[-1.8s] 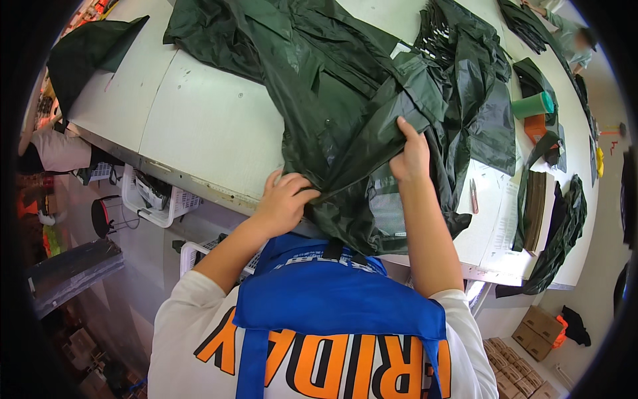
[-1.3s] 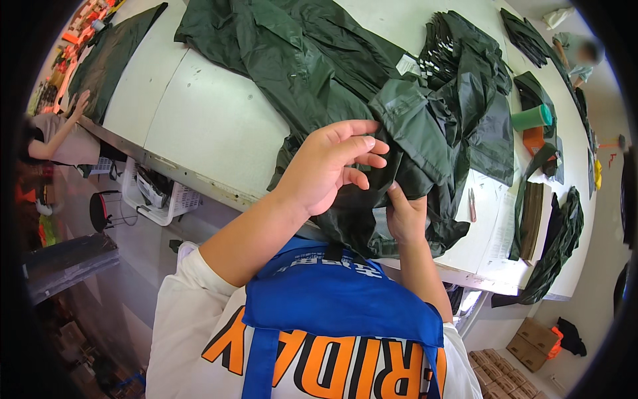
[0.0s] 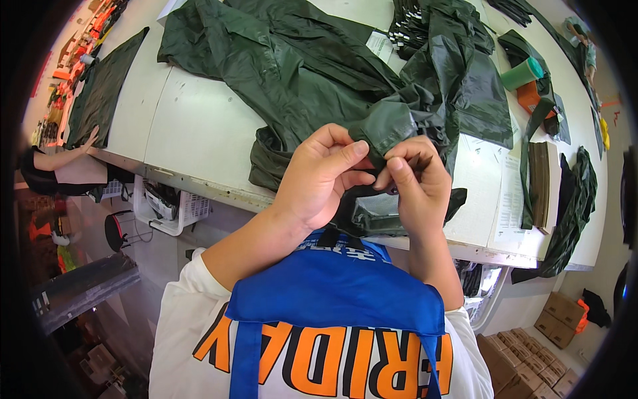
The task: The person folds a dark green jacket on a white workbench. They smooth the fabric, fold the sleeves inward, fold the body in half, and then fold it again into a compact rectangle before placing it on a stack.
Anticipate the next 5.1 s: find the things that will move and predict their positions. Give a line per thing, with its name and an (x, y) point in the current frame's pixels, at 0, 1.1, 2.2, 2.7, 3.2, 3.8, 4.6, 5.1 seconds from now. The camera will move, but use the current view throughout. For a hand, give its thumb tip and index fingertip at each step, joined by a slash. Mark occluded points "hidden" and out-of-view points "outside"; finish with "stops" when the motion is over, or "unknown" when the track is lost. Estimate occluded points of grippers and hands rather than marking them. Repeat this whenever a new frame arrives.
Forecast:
dark green jacket: (334, 100) (330, 100) (296, 101) (277, 104) (312, 109) (279, 104) (280, 112) (250, 106)
small metal thread snips: hidden (389, 160) (393, 142) (357, 129) hidden hidden hidden hidden
left hand: (358, 144)/(351, 144) (358, 145)/(351, 144) (344, 206)/(357, 194) (281, 165)/(293, 114) (114, 185)/(109, 165) (247, 153)/(231, 131) (246, 111)/(240, 95) (212, 141)/(212, 137)
right hand: (390, 159)/(390, 156) (386, 165)/(399, 155) (379, 142)/(391, 139) (357, 134)/(369, 128) (344, 155)/(358, 138) (312, 112)/(326, 115) (298, 85)/(301, 76) (332, 106)/(329, 98)

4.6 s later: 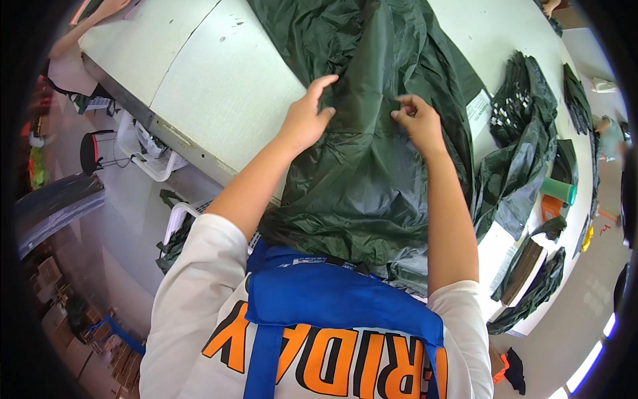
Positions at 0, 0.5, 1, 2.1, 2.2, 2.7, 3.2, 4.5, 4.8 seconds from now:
dark green jacket: (369, 135) (361, 134) (373, 137) (379, 132) (378, 132) (374, 131) (378, 125) (386, 123) (388, 121)
small metal thread snips: hidden hidden hidden (410, 192) (409, 192) (428, 194) (432, 193) (415, 196) (450, 193)
left hand: (330, 112)/(327, 85) (292, 156)/(299, 156) (293, 145)/(287, 123) (372, 192)/(385, 190) (370, 192)/(386, 190) (376, 206)/(384, 207) (367, 175)/(383, 167) (391, 172)/(392, 170) (387, 175)/(389, 174)
right hand: (401, 114)/(407, 103) (442, 184)/(447, 180) (427, 211)/(428, 201) (406, 202)/(412, 180) (408, 200)/(412, 180) (402, 195)/(414, 166) (403, 195)/(416, 164) (409, 207)/(421, 182) (428, 198)/(435, 175)

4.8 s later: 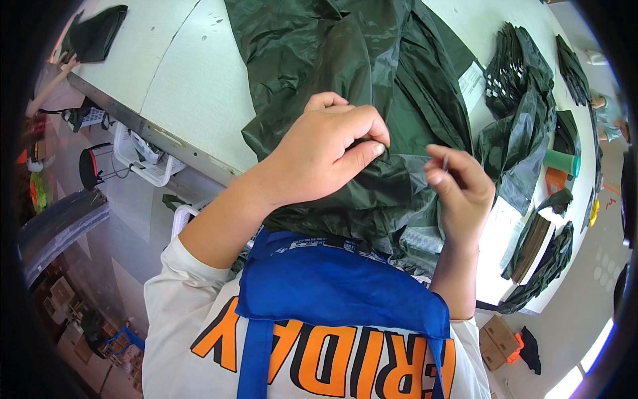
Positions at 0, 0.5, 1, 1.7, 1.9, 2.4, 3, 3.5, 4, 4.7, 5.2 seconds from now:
dark green jacket: (369, 95) (354, 105) (356, 87) (332, 104) (329, 88) (330, 108) (344, 113) (358, 110) (347, 104) (349, 82) (349, 91)
small metal thread snips: (445, 166) (409, 149) (319, 198) (426, 107) hidden hidden hidden hidden hidden hidden (476, 220)
left hand: (374, 151)/(375, 150) (331, 147)/(324, 120) (329, 110)/(307, 56) (211, 82)/(192, 59) (352, 104)/(365, 101) (312, 130)/(329, 118) (312, 116)/(340, 114) (334, 146)/(296, 88) (346, 162)/(368, 155) (404, 120)/(390, 94) (400, 184)/(418, 179)
right hand: (421, 173)/(426, 148) (383, 153)/(386, 149) (332, 192)/(314, 167) (423, 114)/(433, 111) (396, 130)/(402, 120) (402, 116)/(389, 90) (460, 156)/(464, 157) (421, 179)/(427, 180) (508, 125)/(505, 130) (454, 167)/(455, 156) (488, 212)/(463, 194)

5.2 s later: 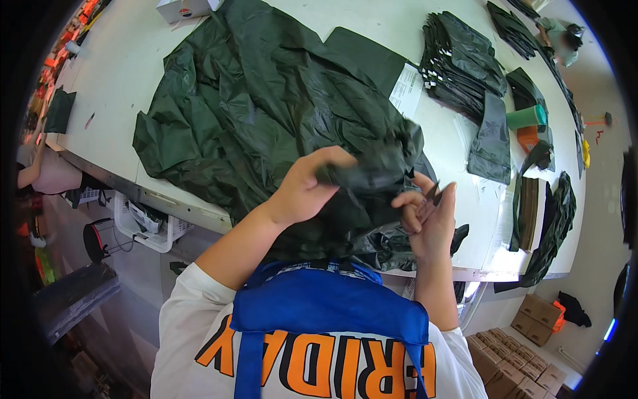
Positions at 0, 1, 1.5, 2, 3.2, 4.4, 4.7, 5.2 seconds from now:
dark green jacket: (284, 125) (268, 158) (269, 152) (266, 161) (261, 168) stops
small metal thread snips: (434, 195) (422, 222) (443, 187) (442, 188) (477, 228) (423, 224) (396, 215) (372, 218)
left hand: (345, 184)/(356, 174) (327, 227)/(352, 199) (315, 194)/(333, 182) (355, 247)/(363, 228) (334, 217)/(349, 185) (323, 198)/(324, 190) (322, 196)/(322, 186) (326, 205)/(327, 192)
right hand: (442, 183)/(413, 176) (391, 232)/(390, 216) (433, 192)/(433, 179) (426, 191)/(425, 176) (441, 209)/(444, 189) (391, 229)/(397, 203) (378, 233)/(398, 208) (360, 234)/(382, 213)

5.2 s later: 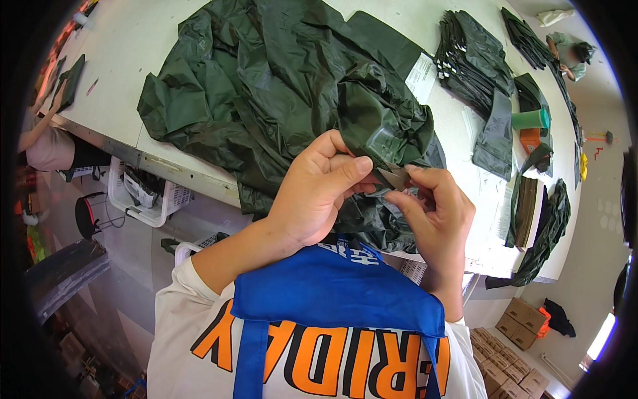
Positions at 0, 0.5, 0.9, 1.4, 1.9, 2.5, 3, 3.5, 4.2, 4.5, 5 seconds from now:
dark green jacket: (294, 115) (295, 109) (293, 110) (296, 112) (299, 109) (302, 105) (302, 120) (288, 122) (267, 110) (259, 110) (261, 109)
small metal thread snips: (401, 181) (466, 149) (408, 181) (403, 187) hidden hidden hidden (376, 197) (270, 61) (278, 50) (291, 44)
left hand: (363, 160)/(362, 148) (364, 164)/(366, 145) (369, 165)/(371, 151) (368, 173)/(372, 152) (351, 163)/(377, 161) (310, 123)/(322, 113) (260, 145)/(236, 116) (262, 104)/(240, 104) (261, 96)/(250, 80) (260, 91)/(240, 83) (262, 92)/(257, 92)
right hand: (388, 196)/(411, 175) (461, 154)/(450, 149) (405, 190)/(420, 170) (394, 199)/(415, 181) (430, 153)/(400, 159) (387, 197)/(400, 192) (485, 114)/(476, 105) (379, 200)/(373, 191) (278, 68)/(268, 72) (275, 66)/(270, 68) (275, 68)/(264, 52)

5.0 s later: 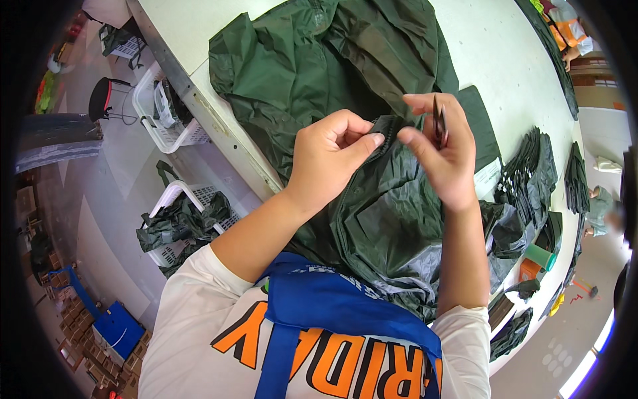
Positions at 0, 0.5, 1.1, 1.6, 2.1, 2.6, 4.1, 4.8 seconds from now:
dark green jacket: (364, 155) (367, 161) (368, 165) (370, 164) (372, 167) (375, 167) (370, 150) (368, 150)
small metal thread snips: (439, 123) (456, 143) (476, 159) (424, 169) (428, 172) (453, 179) (466, 119) (524, 125)
left hand: (375, 139)/(370, 134) (383, 153)/(377, 147) (384, 151)/(383, 153) (386, 164)/(396, 161) (397, 175)/(403, 170) (393, 173)/(403, 172) (392, 157)/(385, 152) (298, 149)/(307, 141)
right hand: (407, 131)/(409, 107) (426, 141)/(431, 134) (442, 156)/(442, 154) (414, 182)/(435, 162) (423, 183)/(439, 166) (421, 185)/(440, 151) (443, 130)/(433, 113) (512, 134)/(509, 124)

